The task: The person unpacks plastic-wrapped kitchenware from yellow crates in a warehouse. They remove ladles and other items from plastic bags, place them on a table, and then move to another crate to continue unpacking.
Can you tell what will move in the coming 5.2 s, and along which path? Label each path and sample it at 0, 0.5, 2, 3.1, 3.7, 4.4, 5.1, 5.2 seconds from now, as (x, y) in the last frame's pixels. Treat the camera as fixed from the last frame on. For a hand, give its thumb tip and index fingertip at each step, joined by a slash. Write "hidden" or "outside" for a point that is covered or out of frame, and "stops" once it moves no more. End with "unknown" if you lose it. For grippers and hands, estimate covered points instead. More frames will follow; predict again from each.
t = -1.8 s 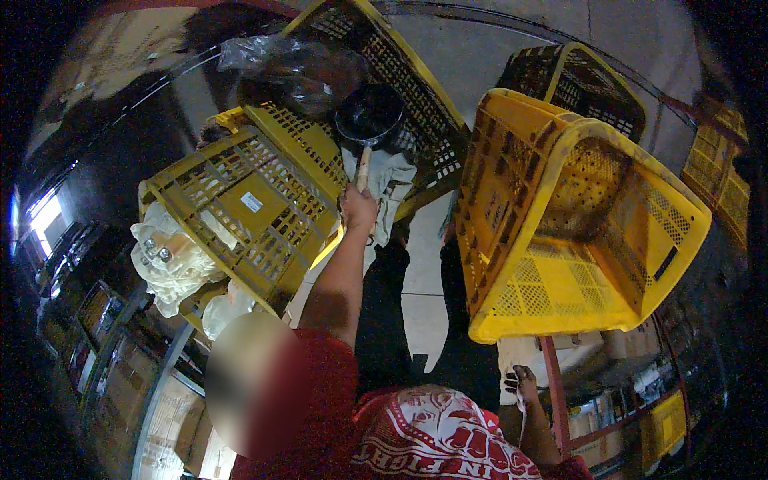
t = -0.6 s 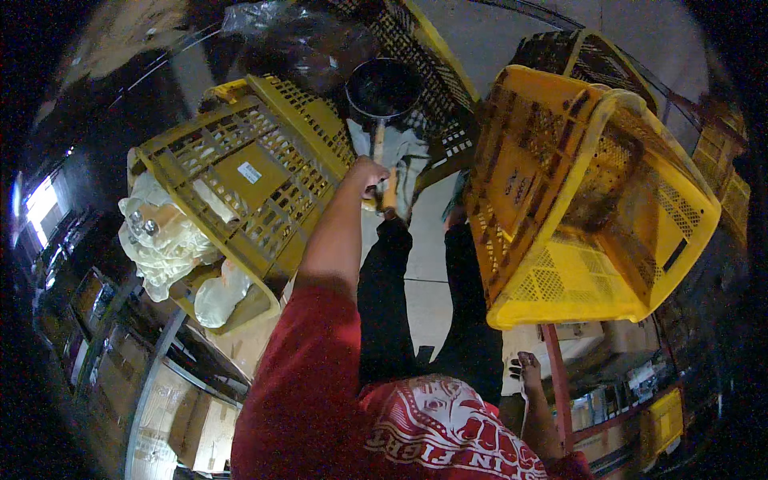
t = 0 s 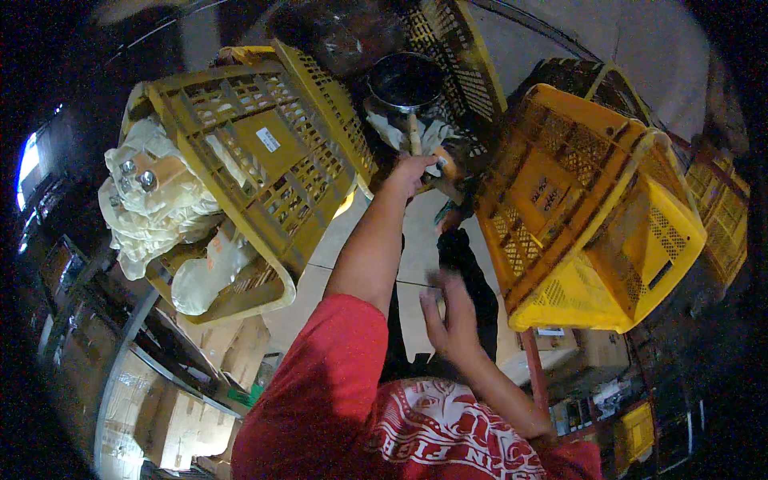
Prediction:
black ladle with wooden handle: (406, 90) (408, 95) (425, 99) (412, 94) stops
left hand: (433, 157)/(429, 160) (433, 161)/(413, 158) (422, 162)/(398, 157) (379, 261)/(367, 250) (365, 273)/(359, 253) (300, 328)/(296, 311) (209, 262)/(204, 239) (210, 250)/(206, 227)
right hand: (430, 296)/(438, 275) (449, 168)/(459, 164) (450, 171)/(451, 171) (533, 322)/(535, 313) (529, 351)/(529, 344) (470, 381)/(470, 371) (407, 399)/(415, 389) (389, 401)/(398, 390)

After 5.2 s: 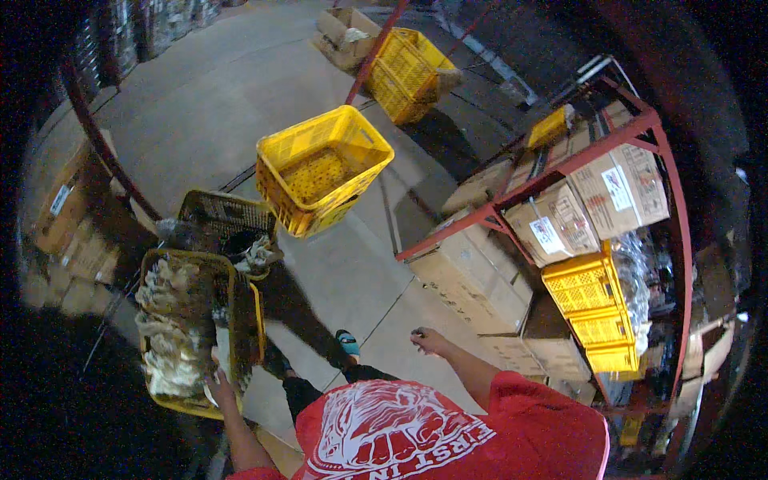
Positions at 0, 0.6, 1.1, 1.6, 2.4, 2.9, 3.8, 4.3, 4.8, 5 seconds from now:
wooden-handled mesh skimmer in white plastic bag: (221, 358) (221, 358) (224, 337) (211, 336) (263, 333) (293, 320) (303, 325) (286, 315) (338, 305) (349, 295)
left hand: (218, 366)/(210, 366) (242, 369)/(240, 377) (247, 366)/(234, 366) (238, 357)/(235, 361) (244, 391)/(235, 373) (243, 360)/(237, 337) (273, 307)/(263, 294) (282, 313)/(252, 299) (358, 322)/(309, 291) (370, 327)/(327, 288)
right hand: (410, 340)/(411, 335) (425, 394)/(428, 391) (428, 386)/(430, 383) (415, 372)/(415, 366) (380, 273)/(358, 273) (401, 287)/(395, 287) (379, 309)/(368, 311) (348, 319)/(343, 312) (346, 285)/(324, 283) (352, 277)/(332, 274)

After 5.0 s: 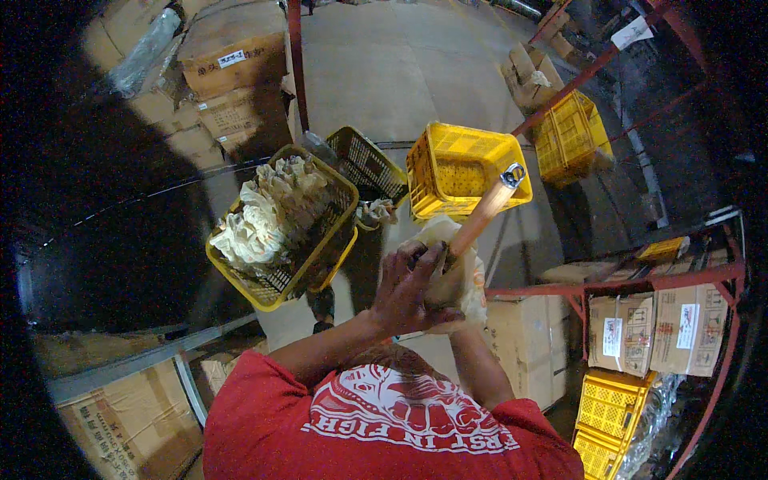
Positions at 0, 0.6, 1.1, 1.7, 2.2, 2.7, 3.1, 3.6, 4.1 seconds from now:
wooden-handled mesh skimmer in white plastic bag: (454, 264) (408, 247) (439, 248) (421, 260) (437, 285) (446, 281) (439, 290) (466, 288) (379, 300)
left hand: (450, 302)/(437, 251) (389, 265)/(386, 245) (463, 316)/(475, 274) (333, 248)/(334, 225) (400, 294)/(401, 265) (411, 310)/(400, 263) (393, 293)/(392, 279) (407, 278)/(404, 265) (342, 313)/(348, 304)
right hand: (448, 266)/(433, 255) (456, 271)/(456, 260) (444, 284)/(449, 273) (484, 294)/(485, 287) (511, 282)/(514, 269) (527, 275)/(527, 258) (530, 288)/(528, 262) (537, 305)/(542, 270) (438, 242)/(442, 219)

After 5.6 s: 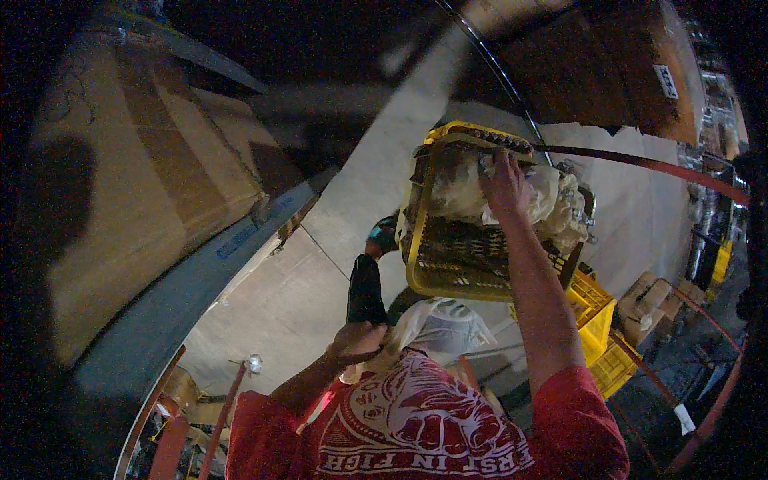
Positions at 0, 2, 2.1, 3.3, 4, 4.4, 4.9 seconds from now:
wooden-handled mesh skimmer in white plastic bag: (426, 336) (485, 413) (489, 419) (544, 411) (592, 378) (576, 327) (561, 261)
left hand: (378, 343)/(375, 334) (439, 397)/(432, 383) (447, 404)/(440, 388) (479, 389)/(496, 363) (486, 379)/(490, 360) (495, 289)/(500, 276) (503, 261)/(503, 254)
right hand: (480, 172)/(504, 145) (509, 414)/(539, 373) (509, 421)/(543, 381) (571, 395)/(551, 385) (572, 397)/(581, 358) (564, 370)/(595, 330) (555, 281)/(584, 264)

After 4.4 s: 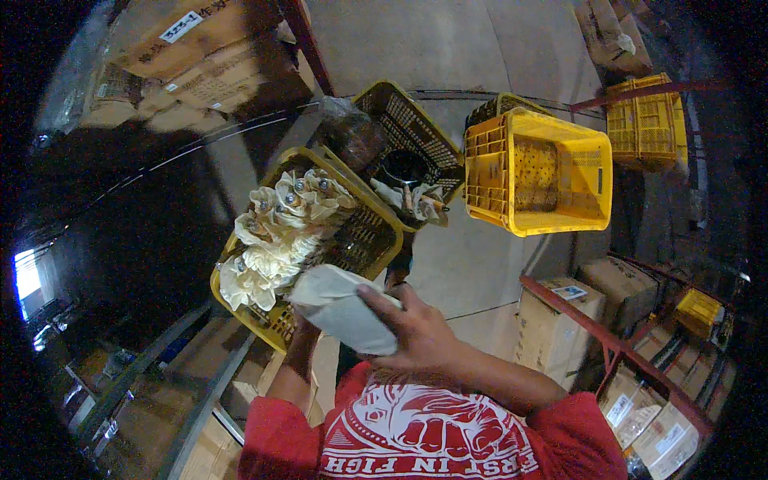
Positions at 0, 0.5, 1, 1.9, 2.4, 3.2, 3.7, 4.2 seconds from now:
wooden-handled mesh skimmer in white plastic bag: (342, 310) (343, 225) (343, 218) (338, 224) (344, 227) (347, 213) (347, 213) hidden
left hand: (341, 299)/(336, 286) (371, 242)/(368, 235) (365, 235)/(364, 229) (357, 236)/(355, 229) (366, 228)/(360, 216) (307, 298)/(304, 285) (414, 390)/(406, 390) (444, 433)/(434, 414)
right hand: (373, 358)/(371, 285) (350, 251)/(358, 200) (351, 230)/(355, 195) (357, 238)/(357, 198) (361, 251)/(364, 210) (434, 390)/(439, 385) (431, 422)/(433, 417) (417, 457)/(413, 453)

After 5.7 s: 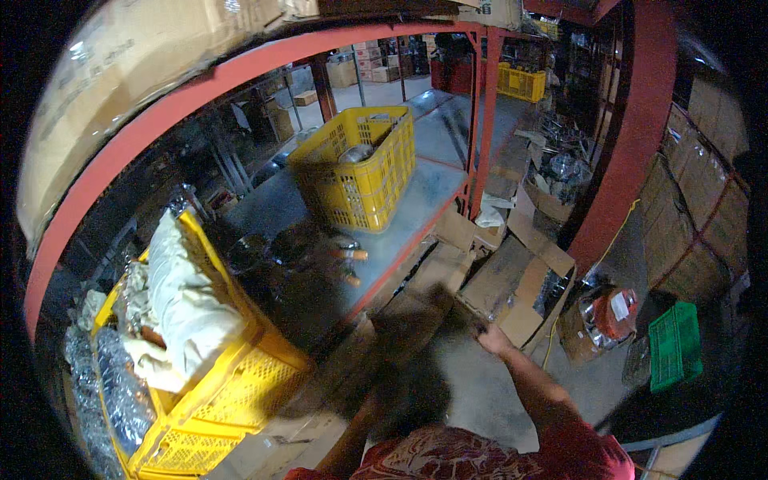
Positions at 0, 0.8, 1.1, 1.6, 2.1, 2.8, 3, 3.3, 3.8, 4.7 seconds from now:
yellow perforated plastic crate: (356, 168) (362, 158) (366, 152) (369, 159) (380, 169) (381, 196) (389, 182) (394, 170) (394, 172) (389, 176)
metal scoop wrapped in clear plastic: (358, 154) (358, 154) (358, 154) (358, 154) (358, 154) (358, 154) (358, 154) (358, 154) (377, 165) (400, 161)
left hand: (399, 387)/(399, 383) (376, 239)/(371, 241) (358, 252)/(352, 258) (344, 254)/(337, 264) (334, 191)/(335, 203) (316, 208)/(315, 216) (315, 203)/(314, 208) (312, 188)/(297, 179) (381, 142)/(370, 142) (426, 108)/(423, 111)
right hand: (473, 330)/(478, 326) (367, 184)/(365, 166) (363, 180)/(365, 170) (398, 178)/(401, 168) (441, 159)/(436, 157) (455, 163)/(446, 144) (448, 172)/(439, 151) (436, 177)/(437, 157) (432, 171)/(434, 159) (430, 175)/(428, 169)

